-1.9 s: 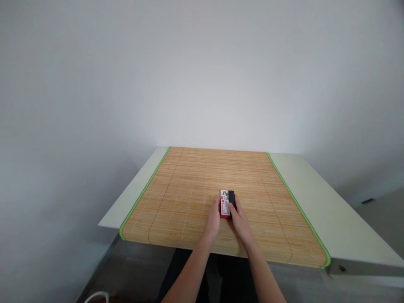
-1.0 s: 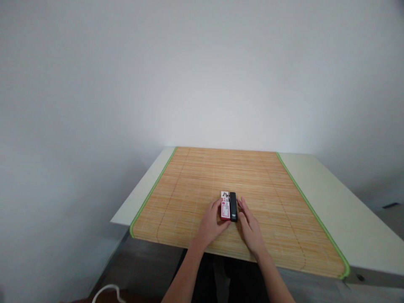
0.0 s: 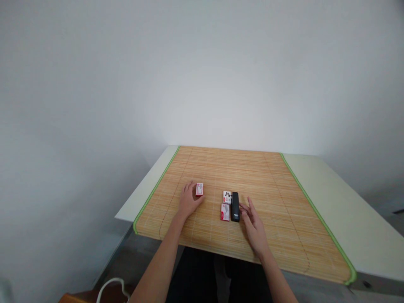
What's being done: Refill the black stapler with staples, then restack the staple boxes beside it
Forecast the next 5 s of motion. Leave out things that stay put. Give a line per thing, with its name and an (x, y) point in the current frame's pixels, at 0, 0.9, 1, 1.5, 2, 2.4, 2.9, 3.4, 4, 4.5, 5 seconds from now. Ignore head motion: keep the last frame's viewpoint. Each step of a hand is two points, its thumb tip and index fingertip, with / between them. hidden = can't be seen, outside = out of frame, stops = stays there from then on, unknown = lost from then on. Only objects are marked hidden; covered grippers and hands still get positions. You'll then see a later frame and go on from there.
black stapler: (235, 206) (235, 206) (235, 206) (236, 206) (236, 204) (229, 198) (228, 198) (221, 195) (240, 200) stops
small red and white staple box: (199, 189) (195, 206) stops
white and red sliding staple box: (225, 212) (225, 212) (225, 212) (226, 210) (227, 222) (230, 222) stops
small white box with black picture: (227, 197) (229, 199) (227, 198) (214, 184) stops
left hand: (202, 196)/(198, 185) (229, 204)/(233, 193) (228, 201)/(231, 192) (228, 211)/(225, 198) (228, 226)/(231, 213) (228, 217)/(227, 203) (230, 217)/(225, 202) (230, 217)/(226, 203) (229, 216)/(226, 201) (227, 220)/(226, 207) (222, 229)/(223, 220)
right hand: (245, 212)/(250, 199) (243, 213)/(248, 198) (243, 213)/(247, 198) (240, 213)/(246, 198) (237, 211)/(237, 201) (232, 203)/(228, 194) (232, 204)/(225, 197) (221, 200)/(218, 195) (262, 201)/(259, 196) (267, 206)/(268, 195) (242, 232)/(239, 226)

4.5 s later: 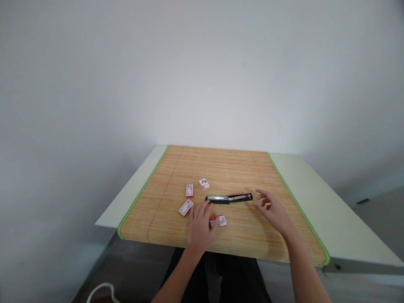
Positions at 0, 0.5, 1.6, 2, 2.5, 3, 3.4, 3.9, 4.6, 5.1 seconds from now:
white and red sliding staple box: (220, 221) (221, 222) (228, 221) (216, 221) (216, 221) (216, 221) (216, 221) (216, 221) (227, 221) (223, 221)
left hand: (217, 220)/(216, 206) (213, 229)/(213, 220) (212, 226)/(211, 217) (210, 219)/(212, 207) (211, 217)/(212, 202) (214, 221)/(212, 203) (212, 228)/(212, 215) (210, 228)/(212, 216) (210, 226)/(211, 217) (217, 228)/(213, 219)
right hand: (255, 204)/(256, 193) (231, 230)/(229, 224) (237, 226)/(235, 217) (229, 215)/(227, 204) (215, 203)/(214, 199) (212, 197)/(212, 198) (218, 214)/(217, 214) (217, 221)/(216, 223) (239, 227)/(236, 217) (229, 226)/(226, 219)

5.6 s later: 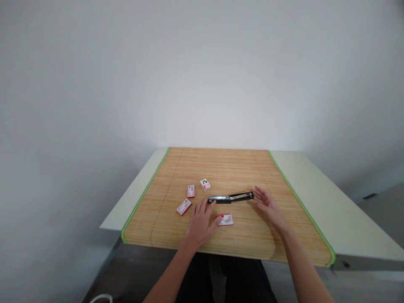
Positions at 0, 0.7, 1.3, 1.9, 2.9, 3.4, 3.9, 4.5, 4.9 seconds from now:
black stapler: (230, 199) (217, 196) (233, 200) (236, 208) (232, 211) stops
small red and white staple box: (184, 206) (184, 206) (184, 206) (184, 206) (184, 206) (184, 206) (186, 208) (213, 210) (222, 216)
white and red sliding staple box: (226, 220) (226, 220) (219, 217) (217, 216) (224, 217) stops
left hand: (219, 217)/(218, 202) (221, 216)/(219, 201) (220, 224)/(217, 218) (216, 225)/(218, 211) (222, 227)/(226, 214) (220, 225)/(223, 210) (185, 218)/(186, 204) (212, 220)/(213, 202) (223, 227)/(225, 212)
right hand: (255, 201)/(255, 189) (217, 199)/(212, 192) (236, 203)/(234, 195) (238, 211)/(239, 202) (235, 216)/(235, 206) (248, 211)/(247, 206) (250, 212)/(248, 208) (248, 213)/(246, 209) (242, 216)/(239, 209)

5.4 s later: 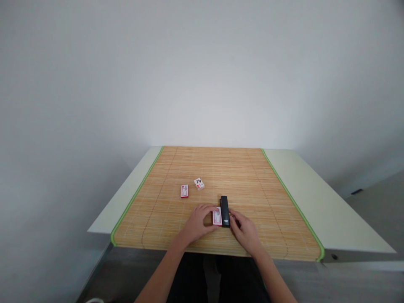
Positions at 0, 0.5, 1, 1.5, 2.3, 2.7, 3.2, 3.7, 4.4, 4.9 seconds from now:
small red and white staple box: (184, 191) (184, 191) (192, 196) (215, 215) (218, 216) stops
small white box with black picture: (199, 183) (199, 183) (199, 183) (199, 183) (199, 183) (199, 183) (199, 183) (210, 191) (218, 201) (217, 201)
left hand: (219, 228)/(220, 211) (202, 210)/(199, 196) (193, 203)/(187, 185) (218, 228)/(215, 205) (222, 230)/(219, 207) (222, 230)/(219, 206) (200, 196)/(193, 185) (211, 188)/(213, 182) (214, 203)/(215, 195) (213, 201)/(220, 198)
right hand: (232, 218)/(227, 210) (235, 216)/(232, 207) (235, 215)/(233, 206) (229, 220)/(230, 207) (225, 228)/(227, 212) stops

